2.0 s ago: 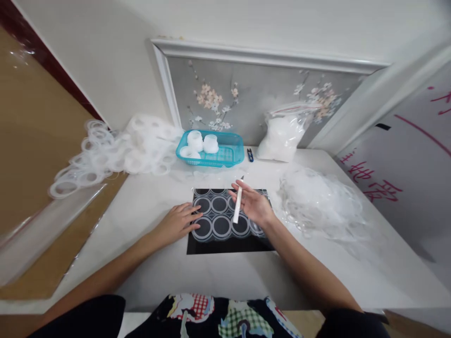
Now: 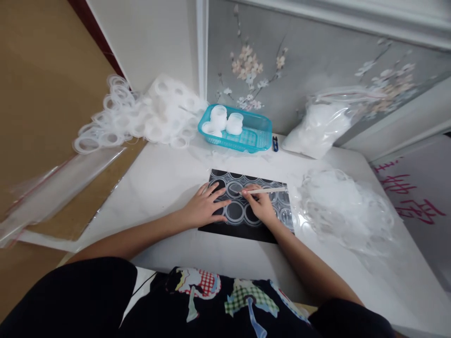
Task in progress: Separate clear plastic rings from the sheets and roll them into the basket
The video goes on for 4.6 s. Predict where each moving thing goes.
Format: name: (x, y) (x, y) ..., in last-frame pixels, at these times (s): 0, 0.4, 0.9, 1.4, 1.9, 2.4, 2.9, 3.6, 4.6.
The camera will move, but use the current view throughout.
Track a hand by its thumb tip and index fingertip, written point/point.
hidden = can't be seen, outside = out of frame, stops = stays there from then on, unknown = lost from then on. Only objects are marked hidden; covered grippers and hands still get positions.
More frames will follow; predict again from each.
white craft knife: (264, 191) (260, 192) (295, 175) (278, 196) (259, 218) (288, 197) (281, 208) (314, 200) (345, 187)
left hand: (225, 219)/(229, 201) (227, 218)/(232, 200) (226, 218)/(230, 199) (246, 219)/(250, 199) (243, 222)/(249, 200) (262, 223)/(266, 202) (258, 224)/(265, 202) (276, 223)/(279, 201) (279, 230)/(282, 209)
right hand: (243, 192)/(239, 195) (241, 193)/(237, 195) (272, 170)/(266, 169) (259, 193)/(256, 195) (259, 195)/(254, 196) (273, 195)/(269, 199) (268, 202)/(264, 201) (289, 196)/(284, 195) (326, 187)/(324, 189)

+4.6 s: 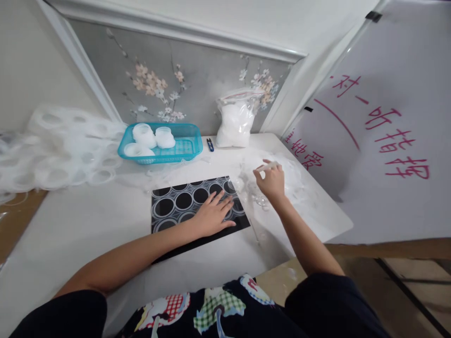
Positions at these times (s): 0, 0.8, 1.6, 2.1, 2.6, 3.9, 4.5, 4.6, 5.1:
white craft knife: (266, 167) (256, 216) (250, 213) (260, 185) (232, 217) (236, 194) (218, 220) (219, 220) (214, 256)
left hand: (236, 224)/(234, 204) (245, 242)/(240, 220) (233, 251)/(227, 228) (236, 263)/(229, 229) (215, 260)/(211, 234) (213, 274)/(211, 235) (194, 264)/(194, 242) (194, 265)/(195, 242) (198, 277)/(196, 242)
right hand: (256, 172)/(256, 173) (242, 213)/(239, 215) (230, 215)/(230, 217) (248, 191)/(242, 192) (212, 223)/(211, 225) (226, 200)/(221, 201) (196, 231)/(195, 232) (196, 231)/(195, 233) (200, 230)/(195, 234)

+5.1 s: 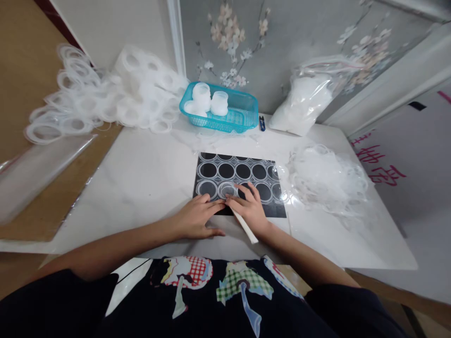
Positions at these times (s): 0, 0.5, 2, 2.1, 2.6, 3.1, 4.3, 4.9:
white craft knife: (243, 223) (253, 179) (229, 187) (228, 188) (232, 201) (302, 160) (225, 172) (252, 166)
clear plastic ring: (227, 192) (223, 183) hidden hidden hidden hidden hidden hidden
left hand: (225, 235)/(226, 206) (211, 212)/(212, 198) (198, 219)/(205, 213) (198, 219)/(204, 213) (198, 219)/(204, 209) (203, 204)/(206, 196) (201, 198)/(204, 187) (207, 195)/(207, 186)
right hand: (234, 196)/(229, 198) (231, 179)/(227, 182) (206, 198)/(203, 199) (206, 198)/(203, 198) (220, 183)/(214, 184) (279, 157)/(277, 159) (206, 179)/(204, 181) (234, 162)/(232, 166)

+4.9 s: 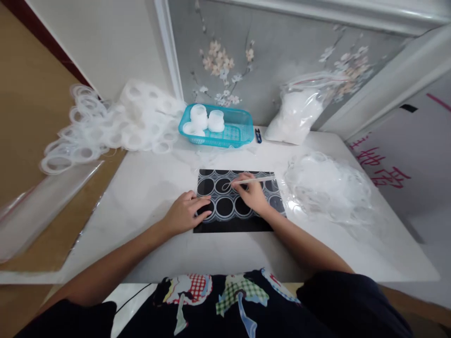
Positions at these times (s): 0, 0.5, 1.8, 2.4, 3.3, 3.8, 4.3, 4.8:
white craft knife: (252, 180) (245, 182) (314, 183) (271, 191) (269, 194) (272, 194) (270, 194) (277, 189)
clear plastic ring: hidden hidden hidden (240, 202) (247, 202) (248, 204) (247, 204) (266, 201)
left hand: (210, 212)/(210, 203) (220, 213)/(221, 198) (225, 201)/(224, 195) (240, 215)/(242, 199) (233, 206)/(233, 210) (234, 207)/(235, 210) (232, 209)/(234, 211) (238, 208)/(241, 204)
right hand: (234, 178)/(232, 181) (226, 189)/(225, 191) (286, 169)/(282, 170) (253, 199)/(252, 200) (260, 195)/(261, 196) (265, 198)/(265, 203) (262, 197)/(263, 198) (275, 182)/(273, 190)

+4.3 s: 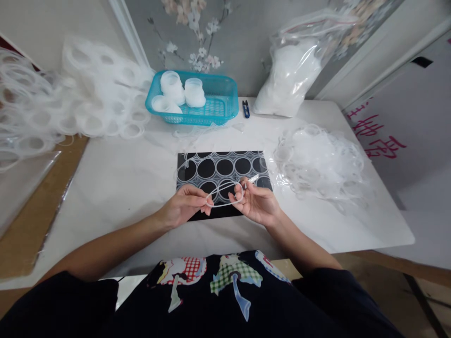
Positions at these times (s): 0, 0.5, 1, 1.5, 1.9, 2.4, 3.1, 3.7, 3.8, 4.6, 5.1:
white craft knife: (252, 180) (259, 174) (245, 163) (244, 164) (231, 202) (267, 166) (259, 171) (254, 187) (261, 175) (274, 165) (270, 171)
clear plastic ring: (225, 194) (247, 188) hidden hidden hidden hidden hidden hidden hidden hidden hidden
left hand: (207, 202)/(209, 203) (217, 197)/(222, 192) (216, 200)/(218, 184) (215, 200)/(217, 184) (215, 200)/(218, 183) (223, 199)/(223, 183) (236, 198)/(236, 182) (236, 200)/(237, 183) (235, 200)/(236, 184) (249, 188)/(248, 174) (251, 192)/(248, 173)
right hand: (243, 184)/(244, 185) (256, 166)/(254, 176) (223, 170)/(225, 172) (224, 172)/(225, 173) (223, 184)/(219, 180) (251, 165)/(252, 167) (243, 171)/(242, 173) (242, 174)/(241, 175) (258, 159)/(256, 162) (258, 167)/(258, 169) (256, 170)/(254, 170)

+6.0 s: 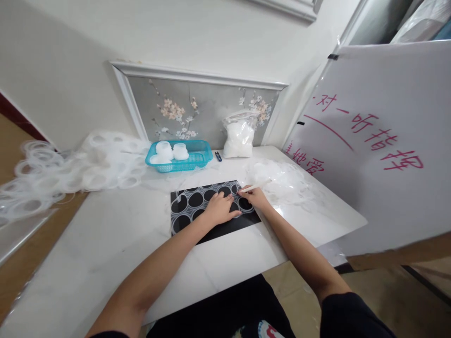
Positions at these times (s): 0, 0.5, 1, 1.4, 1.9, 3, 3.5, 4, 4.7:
white craft knife: (248, 189) (250, 187) (251, 186) (244, 197) (256, 197) (259, 209) (266, 187) (272, 194) (246, 201)
left hand: (240, 212)/(234, 200) (239, 211)/(234, 199) (240, 211)/(235, 199) (239, 211)/(234, 199) (240, 210)/(240, 203) (237, 213)/(245, 216) (235, 214)/(241, 216) (229, 224)/(232, 213) (232, 229)/(233, 219)
right hand: (239, 192)/(239, 193) (239, 191)/(239, 193) (238, 190)/(239, 192) (239, 190)/(237, 191) (249, 194)/(248, 197) (246, 208)/(244, 210) (259, 183)/(259, 185) (257, 189)/(256, 190) (237, 203)/(238, 204)

